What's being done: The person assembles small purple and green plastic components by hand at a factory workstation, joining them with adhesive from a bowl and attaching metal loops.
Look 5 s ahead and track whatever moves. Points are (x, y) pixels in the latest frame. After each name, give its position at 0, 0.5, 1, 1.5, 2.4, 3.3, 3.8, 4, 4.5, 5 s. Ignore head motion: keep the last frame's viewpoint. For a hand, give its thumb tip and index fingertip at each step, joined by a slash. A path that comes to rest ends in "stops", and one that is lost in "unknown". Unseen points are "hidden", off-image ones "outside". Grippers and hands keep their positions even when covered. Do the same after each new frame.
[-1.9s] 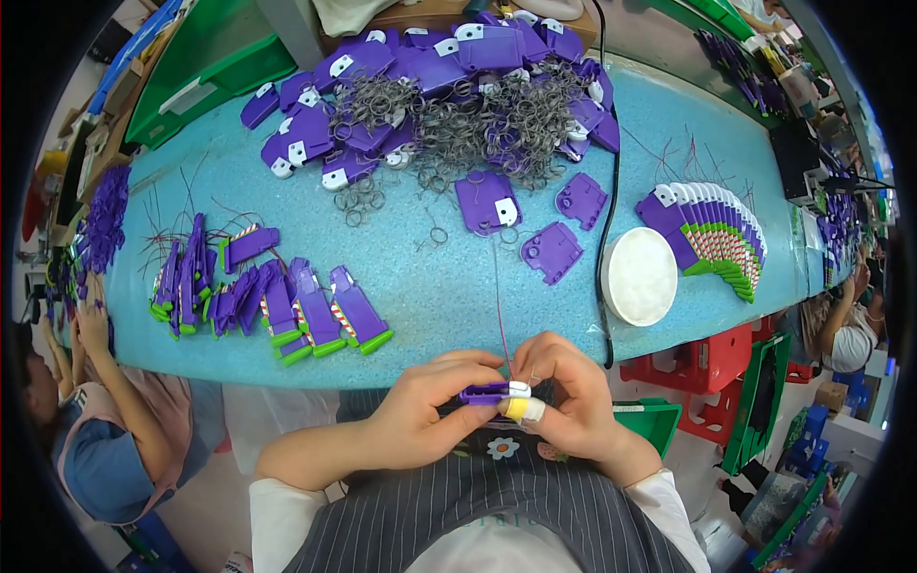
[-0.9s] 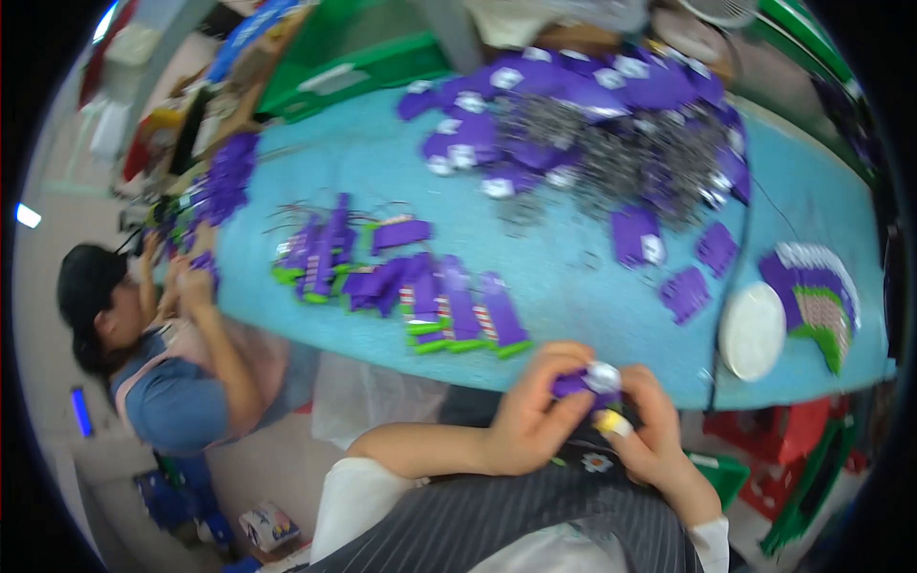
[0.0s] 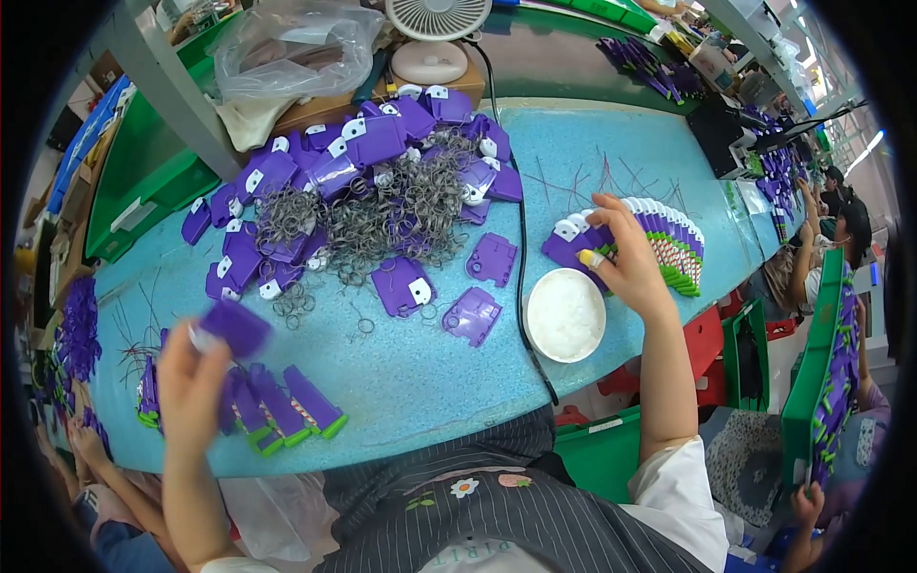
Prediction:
purple housing base half: (234, 331) (442, 448) (355, 427) (314, 427) (433, 453) (402, 435) (406, 450) (414, 454) (390, 440) (399, 441)
purple housing cover with white corner: (229, 327) (453, 447) (401, 433) (413, 360) stops
purple green-tipped wing piece with wire: (312, 401) (312, 401) (312, 401) (346, 409) (410, 495) (387, 459) (389, 473) (397, 474) (392, 481) (403, 480)
left hand: (229, 351)/(224, 323) (429, 466)/(442, 429) (344, 451)/(337, 418) (297, 427)/(303, 413) (423, 453)/(444, 440) (411, 450)/(405, 420) (418, 465)/(408, 436) (422, 462)/(413, 439) (397, 458)/(403, 425) (407, 458)/(408, 433)
right hand: (587, 255)/(595, 221) (443, 497)/(416, 414) (409, 458)/(384, 389) (390, 454)/(377, 427) (410, 370)/(384, 339) (429, 425)/(428, 409) (428, 447)/(427, 400) (419, 453)/(412, 394) (421, 434)/(425, 420) (431, 441)/(437, 428)

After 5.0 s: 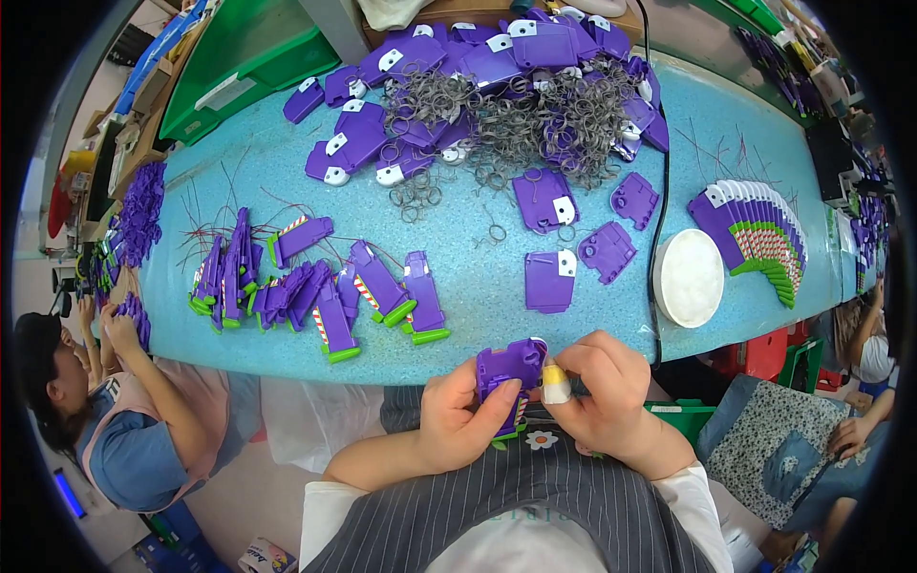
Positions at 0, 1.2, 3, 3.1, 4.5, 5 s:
purple housing base half: (510, 367) (492, 352) (532, 335) (532, 340) (579, 405) (506, 380)
purple housing cover with white corner: (549, 281) (549, 281) (549, 281) (549, 281) (549, 281) (572, 311)
purple green-tipped wing piece with wire: (507, 411) (493, 395) (543, 362) (545, 364) (565, 415) (506, 431)
left hand: (512, 387)/(520, 360) (496, 370)/(498, 339) (529, 356)/(534, 317) (532, 363)/(536, 324) (556, 428)/(574, 402) (504, 414)/(516, 365)
right hand: (546, 374)/(562, 359) (535, 361)/(525, 325) (591, 365)/(586, 348) (590, 363)/(592, 345) (618, 413)/(624, 391) (578, 333)/(593, 298)

